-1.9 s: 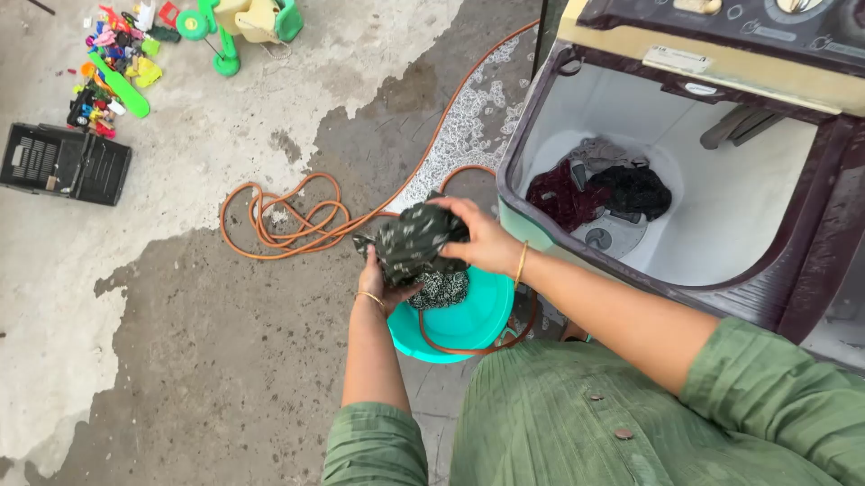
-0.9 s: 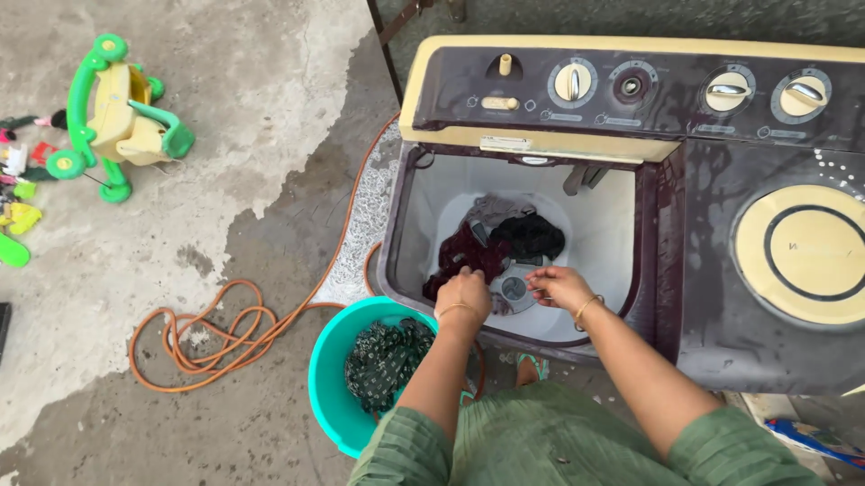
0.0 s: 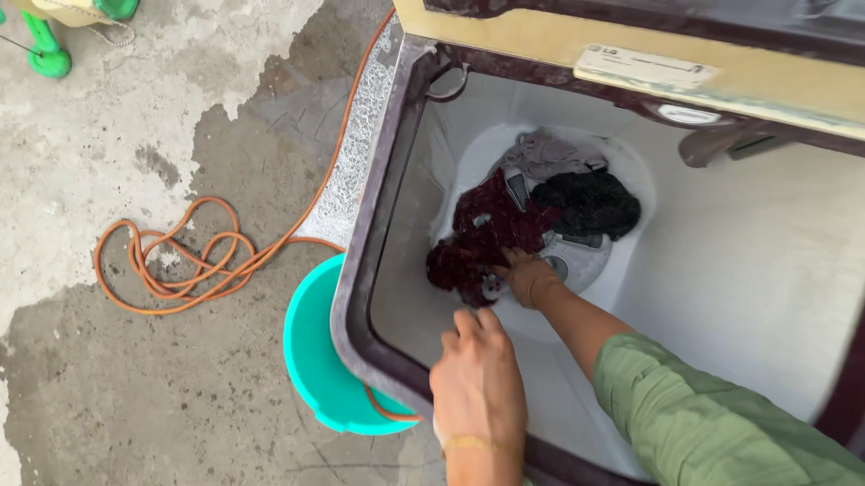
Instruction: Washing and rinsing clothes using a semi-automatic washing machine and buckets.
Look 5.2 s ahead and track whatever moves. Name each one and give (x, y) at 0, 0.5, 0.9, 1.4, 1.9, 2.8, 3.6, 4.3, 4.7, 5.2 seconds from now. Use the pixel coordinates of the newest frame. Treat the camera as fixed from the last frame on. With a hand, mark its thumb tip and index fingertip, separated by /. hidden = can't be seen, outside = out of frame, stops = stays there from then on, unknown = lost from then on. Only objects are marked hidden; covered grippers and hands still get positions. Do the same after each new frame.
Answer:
maroon garment: (487, 236) (483, 253) (564, 370) (607, 297) (563, 270) (599, 276) (646, 304) (559, 302) (562, 304) (539, 332)
left hand: (485, 359)/(484, 334) (502, 342)/(488, 346) (507, 358)/(495, 325) (523, 244)/(558, 227) (508, 306)/(560, 276) (544, 231)/(615, 217) (692, 354)/(646, 345) (508, 233)/(485, 211) (510, 250)/(450, 289) (527, 375)/(527, 367)
right hand: (525, 294)/(496, 270) (517, 317)/(514, 311) (544, 327)/(546, 308) (831, 411)/(843, 358) (605, 295)/(609, 269) (640, 476)/(835, 361) (759, 288)/(689, 288) (717, 385)/(723, 362) (704, 384)/(714, 358) (636, 422)/(621, 396)

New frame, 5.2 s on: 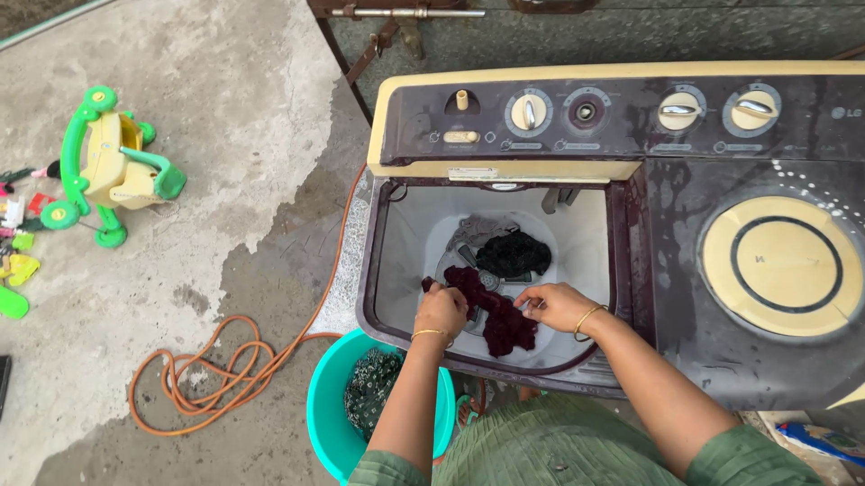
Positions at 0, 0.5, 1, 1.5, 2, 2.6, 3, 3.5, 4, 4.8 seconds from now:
black garment: (514, 254) (514, 254) (515, 263) (507, 275) (529, 322) (542, 256) (494, 245) (474, 272) stops
grey cloth: (480, 231) (480, 231) (480, 231) (480, 231) (488, 233) (503, 237) (441, 262) hidden hidden hidden
orange hose: (236, 378) (236, 378) (236, 378) (236, 378) (236, 378) (236, 378) (236, 378) (236, 378) (439, 442) (339, 365)
left hand: (464, 307)/(464, 303) (467, 335)/(467, 328) (484, 303)/(482, 297) (502, 312)/(491, 298) (492, 287)/(475, 306) (519, 237)/(515, 251) (441, 281)/(428, 264) (350, 381)/(353, 377) (379, 417)/(381, 417) (317, 382)/(315, 368)
right hand: (527, 314)/(520, 306) (504, 331)/(501, 325) (515, 289)/(520, 278) (516, 281)/(517, 252) (542, 329)/(530, 301) (550, 225)/(537, 230) (489, 247)/(495, 231) (374, 369)/(376, 366) (435, 453)/(432, 432) (405, 454)/(401, 445)

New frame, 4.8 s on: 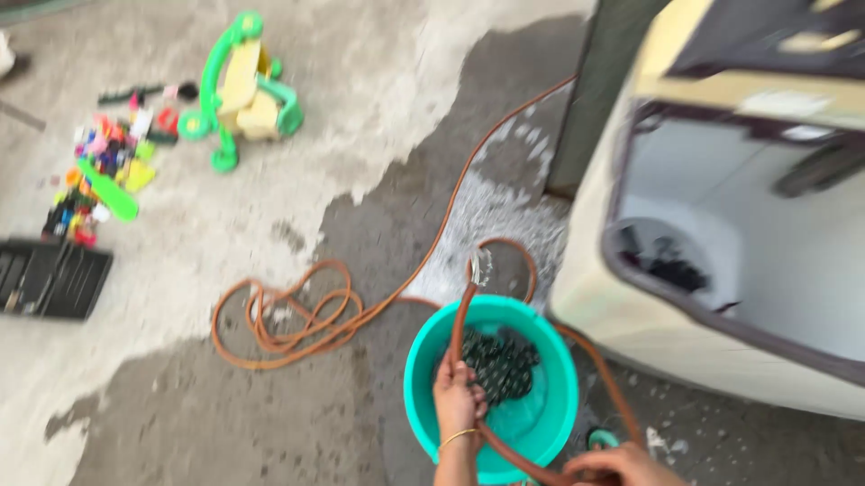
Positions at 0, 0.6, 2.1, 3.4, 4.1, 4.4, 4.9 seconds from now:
orange hose: (462, 354) (697, 303) outside outside outside outside outside
left hand: (462, 366)/(455, 349) (852, 374)/(813, 336) (671, 313)/(687, 308) (644, 299)/(651, 299) (626, 301)/(618, 285) (604, 275)/(606, 270) (592, 267)/(578, 245)
right hand: (585, 484)/(572, 471) (751, 229)/(726, 219) outside outside outside/(851, 234) (841, 214)/(806, 222) (859, 194)/(832, 192)

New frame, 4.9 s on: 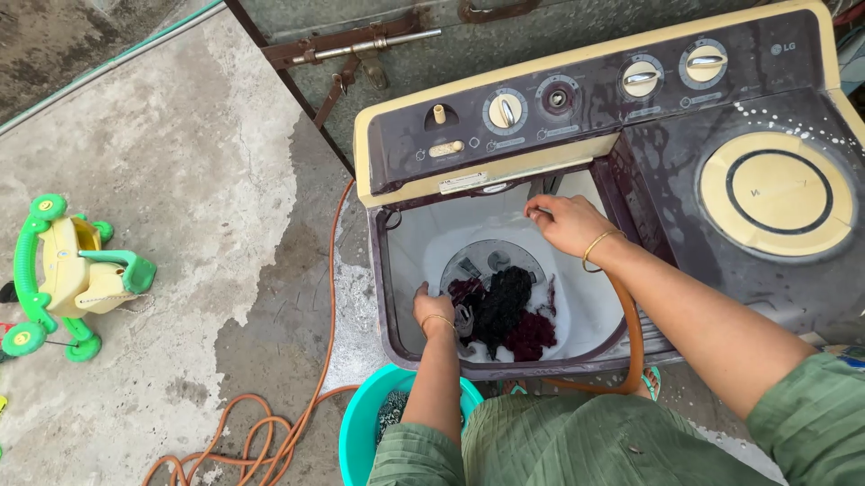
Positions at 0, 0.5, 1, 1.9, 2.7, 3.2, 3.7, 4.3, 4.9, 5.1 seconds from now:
orange hose: (631, 321) (634, 329) (657, 354) (672, 385) (615, 380) (611, 371) (613, 371) (614, 377) (568, 394) (614, 384)
left hand: (438, 297)/(424, 282) (450, 299)/(453, 283) (492, 316)/(503, 308) (465, 311)/(472, 304) (441, 290)/(441, 276) (441, 300)/(438, 280) (447, 298)/(448, 280) (451, 293)/(452, 279) (499, 341)/(495, 334) (465, 298)/(475, 283)
right hand: (532, 217)/(524, 215) (512, 261)/(505, 272) (542, 282)/(538, 288) (561, 295)/(554, 295) (536, 267)/(530, 261) (569, 276)/(562, 272) (560, 268)/(554, 265) (538, 273)/(531, 261) (509, 327)/(493, 319) (536, 290)/(526, 282)

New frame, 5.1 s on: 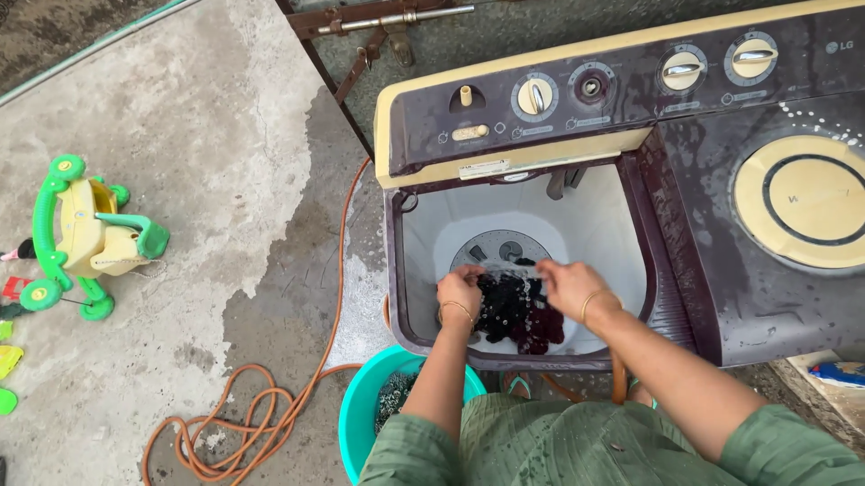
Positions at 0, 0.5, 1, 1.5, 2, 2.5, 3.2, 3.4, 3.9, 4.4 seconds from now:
orange hose: (619, 375) (677, 360) (615, 328) (599, 332) (655, 303) (698, 322) (561, 267) (532, 232) (489, 244) (385, 205)
left hand: (472, 283)/(483, 269) (464, 309)/(468, 302) (450, 300)/(450, 295) (434, 292)/(419, 273) (445, 285)/(439, 268) (539, 273)/(541, 269) (564, 304)/(576, 300) (524, 272)/(526, 245) (496, 278)/(489, 266) (368, 218)/(357, 224)
right hand: (545, 278)/(535, 270) (560, 292)/(559, 298) (499, 271)/(491, 276) (511, 221)/(501, 221) (626, 180)/(618, 179) (592, 237)/(580, 250) (591, 195)/(584, 188) (567, 201)/(558, 199) (503, 247)/(505, 261) (527, 234)/(521, 239)

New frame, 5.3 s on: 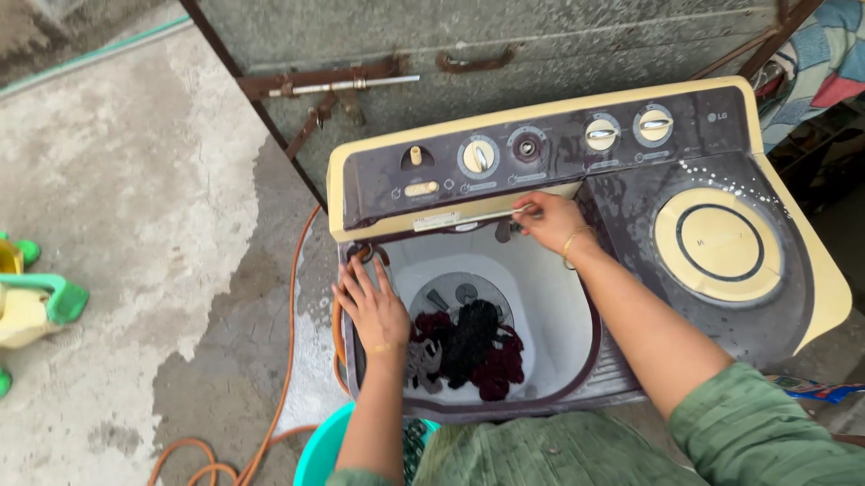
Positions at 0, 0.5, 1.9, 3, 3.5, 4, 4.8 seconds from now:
dark green patterned clothes: (415, 443) (415, 443) (415, 443) (380, 450) (398, 468) outside outside
cream and chrome selector knob: (600, 134) (614, 128) (606, 177) stops
left hand: (387, 294)/(372, 258) (466, 379)/(456, 363) (434, 352)/(415, 350) (391, 478)/(350, 475) (411, 481)/(406, 478) outside outside
right hand: (515, 218)/(516, 209) (589, 133)/(607, 154) (468, 413)/(459, 391) (467, 458)/(466, 458) (508, 447)/(514, 446) (453, 479)/outside (369, 412)/(331, 423)

